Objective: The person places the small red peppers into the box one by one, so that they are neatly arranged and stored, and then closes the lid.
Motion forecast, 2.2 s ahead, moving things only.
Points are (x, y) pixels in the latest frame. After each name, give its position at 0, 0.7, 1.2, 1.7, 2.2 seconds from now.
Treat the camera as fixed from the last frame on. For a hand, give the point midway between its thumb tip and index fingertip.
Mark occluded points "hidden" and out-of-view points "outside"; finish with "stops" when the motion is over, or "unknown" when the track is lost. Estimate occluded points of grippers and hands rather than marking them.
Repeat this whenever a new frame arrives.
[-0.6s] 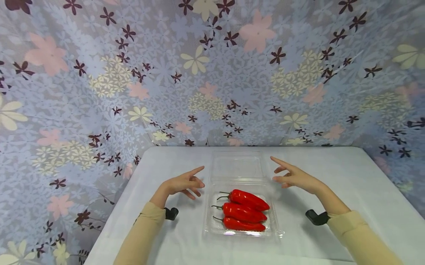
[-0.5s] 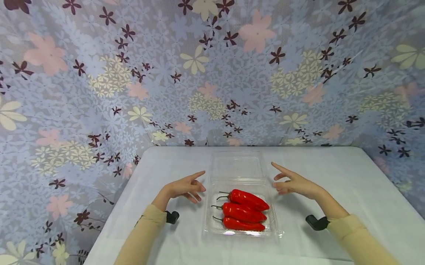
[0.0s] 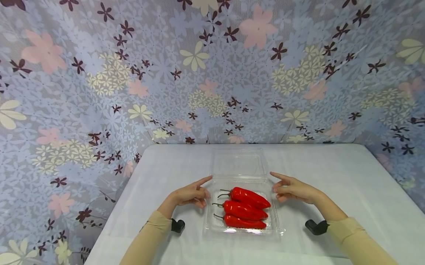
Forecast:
clear plastic box lid: (240, 163) (241, 150) (242, 192) (243, 198) (243, 200)
left hand: (215, 185) (214, 180) (213, 185) (213, 206) (213, 208)
right hand: (278, 181) (277, 177) (278, 183) (284, 209) (282, 213)

